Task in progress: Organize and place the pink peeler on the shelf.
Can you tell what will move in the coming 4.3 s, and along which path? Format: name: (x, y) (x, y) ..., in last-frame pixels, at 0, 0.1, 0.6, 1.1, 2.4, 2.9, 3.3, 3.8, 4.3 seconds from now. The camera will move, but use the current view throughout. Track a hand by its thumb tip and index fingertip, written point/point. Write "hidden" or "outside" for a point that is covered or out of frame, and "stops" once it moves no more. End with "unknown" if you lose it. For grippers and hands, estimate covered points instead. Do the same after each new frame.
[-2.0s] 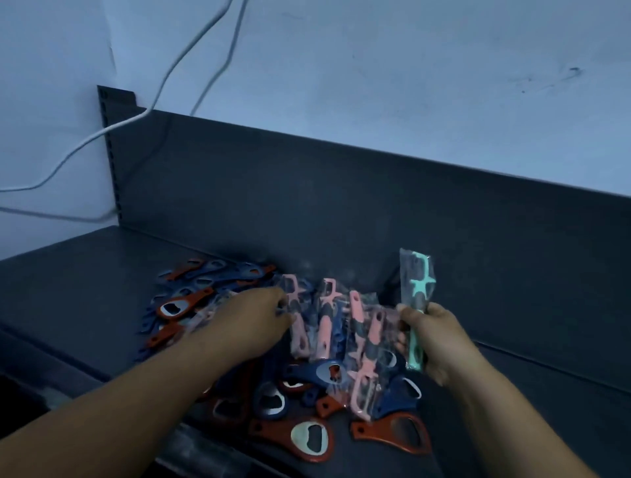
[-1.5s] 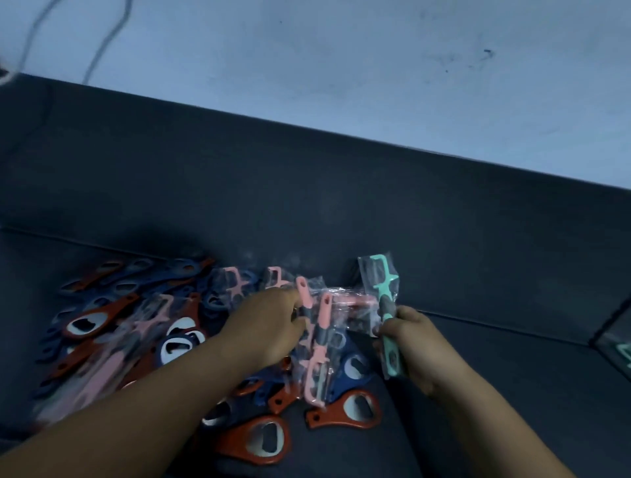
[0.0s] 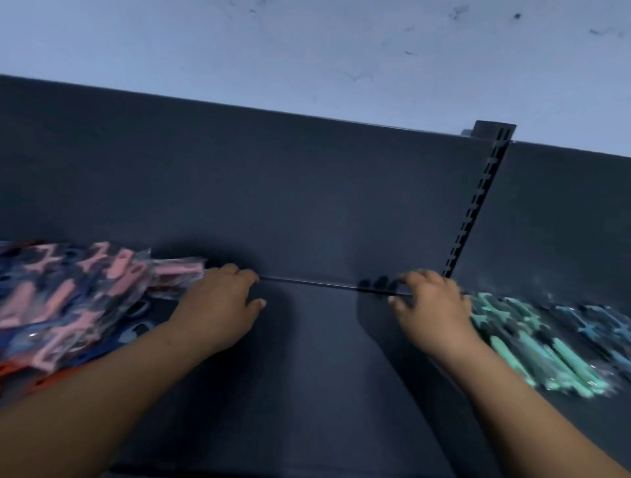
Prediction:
bunch of wrapped pink peelers: (84, 301) (84, 301) (84, 301) (73, 273) (28, 284) (32, 287) (26, 286) (44, 273) outside
left hand: (265, 298)/(257, 276) (232, 296)/(223, 276) (117, 314)/(99, 285) (80, 290)/(92, 295) (7, 273)/(26, 275) (5, 286)/(32, 284) (5, 280)/(25, 281) (49, 257)/(80, 265) outside
right hand: (390, 294)/(397, 275) (340, 290)/(347, 269) (170, 309)/(180, 289) (137, 294)/(114, 245) (131, 273)/(120, 266) (146, 272)/(150, 261) (159, 268)/(163, 263) (38, 291)/(11, 275) (148, 257)/(149, 252)

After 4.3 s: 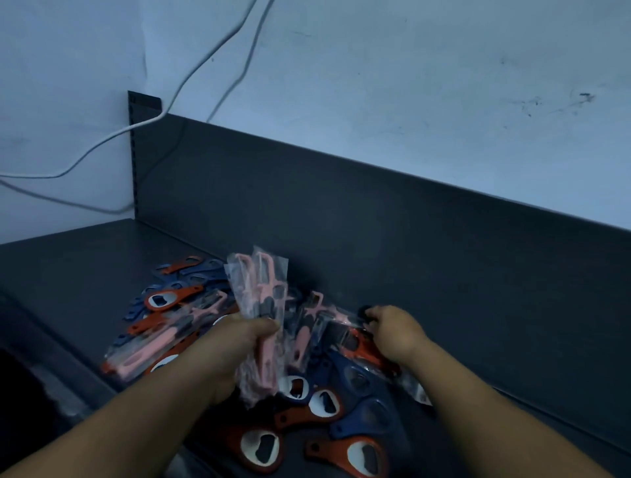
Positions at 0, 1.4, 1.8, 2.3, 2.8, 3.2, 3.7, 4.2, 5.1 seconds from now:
bunch of wrapped pink peelers: (261, 325) (213, 307) (223, 302) (329, 325) outside hidden hidden hidden hidden
left hand: (278, 326)/(278, 327) (227, 307)/(232, 311) (236, 303)/(242, 305) (337, 327)/(359, 341) outside unknown
right hand: (371, 324)/(364, 315) (267, 332)/(294, 307) (279, 317)/(286, 302) (326, 343)/(317, 323) outside unknown

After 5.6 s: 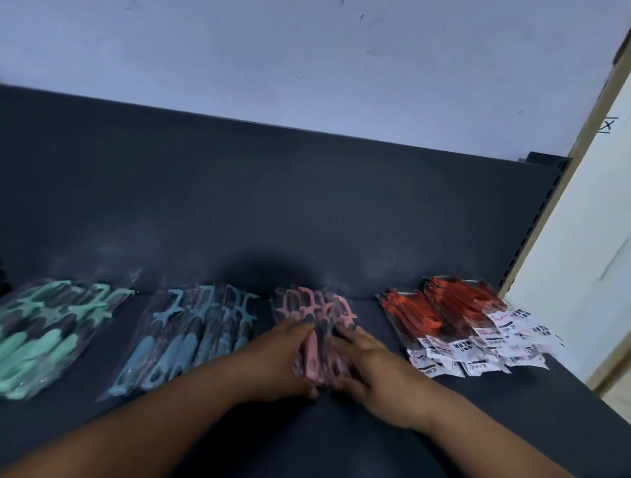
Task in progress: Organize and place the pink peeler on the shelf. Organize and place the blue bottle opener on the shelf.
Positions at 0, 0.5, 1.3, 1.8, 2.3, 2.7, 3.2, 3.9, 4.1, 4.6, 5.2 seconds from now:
single wrapped pink peeler: outside outside outside outside outside outside outside outside outside outside (28, 364)
left hand: (322, 396)/(319, 314) (305, 358)/(296, 279) outside unknown
right hand: (331, 377)/(324, 328) (312, 335)/(317, 307) outside unknown

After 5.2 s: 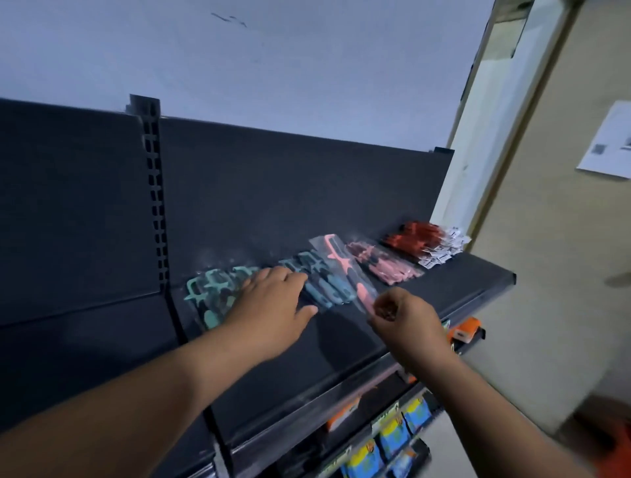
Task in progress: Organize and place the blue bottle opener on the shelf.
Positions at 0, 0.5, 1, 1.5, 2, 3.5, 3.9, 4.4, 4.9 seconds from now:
single wrapped pink peeler: (348, 274) (387, 236) (386, 256) hidden hidden hidden hidden hidden hidden
red peeler in labelled wrapper: outside outside outside outside outside outside outside outside (469, 399)
left hand: (318, 298)/(307, 266) (360, 263)/(336, 245) (351, 260)/(334, 243) (311, 267)/(278, 245) (6, 444)/outside unknown
right hand: (364, 305)/(377, 312) (408, 257)/(406, 252) (393, 254)/(395, 254) (317, 261)/(306, 241) (96, 398)/(77, 334) outside outside outside (485, 417)/(481, 396)

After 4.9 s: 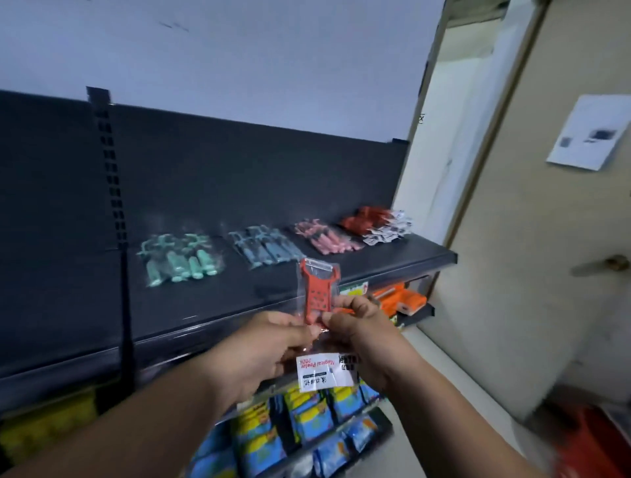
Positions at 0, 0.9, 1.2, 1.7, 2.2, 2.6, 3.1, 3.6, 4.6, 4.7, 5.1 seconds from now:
red peeler in labelled wrapper: (320, 313) (397, 245) (380, 220) (359, 225) hidden hidden hidden hidden hidden hidden hidden
left hand: (323, 331)/(318, 332) (369, 233)/(362, 229) (350, 229)/(341, 226) (349, 225)/(334, 225) (345, 226)/(326, 226) (306, 237)/(283, 218) (164, 325)/(99, 309) outside outside outside outside
right hand: (316, 318)/(318, 305) (400, 236)/(401, 235) (393, 208)/(391, 206) (370, 203)/(374, 205) (359, 208)/(356, 204) (318, 225)/(308, 205) (200, 289)/(181, 258) outside outside outside outside

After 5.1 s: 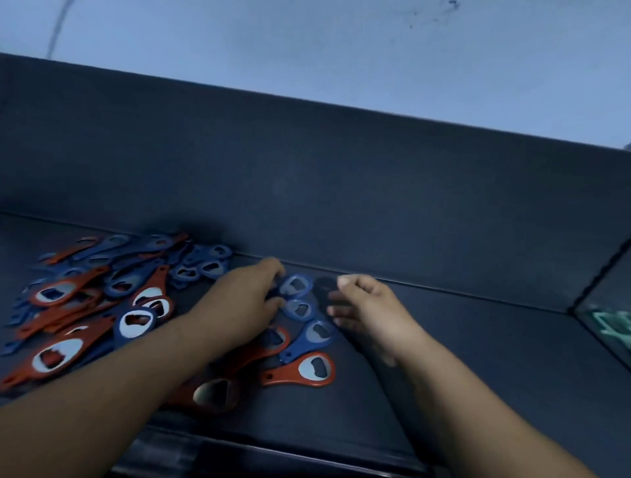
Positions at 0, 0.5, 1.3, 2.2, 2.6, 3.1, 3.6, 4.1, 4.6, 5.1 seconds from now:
stack of blue bottle openers: (294, 309) (365, 294) (356, 295) (356, 301) (354, 302) (350, 298) (367, 296) (357, 298) stops
blue bottle opener: (246, 281) (246, 281) (246, 281) (246, 281) (246, 281) (255, 276) (320, 309) (315, 308) (310, 307) (300, 321)
blue bottle opener: hidden (223, 272) (223, 272) (223, 272) (223, 272) (228, 270) (323, 287) (313, 284) (305, 282) (309, 293)
left hand: (284, 294)/(283, 274) (280, 306)/(293, 297) (353, 303)/(349, 286) (322, 342)/(318, 316) (354, 309)/(339, 283) (295, 294)/(267, 271) (324, 314)/(321, 297) (331, 278)/(328, 284) (314, 284)/(293, 278) (297, 286)/(288, 286)
right hand: (335, 279)/(333, 286) (377, 286)/(367, 281) (360, 282)/(355, 276) (367, 288)/(353, 277) (348, 287)/(344, 288) (358, 289)/(351, 275) (375, 289)/(368, 278) (368, 291)/(360, 280) (369, 289)/(365, 273) (369, 289)/(366, 279)

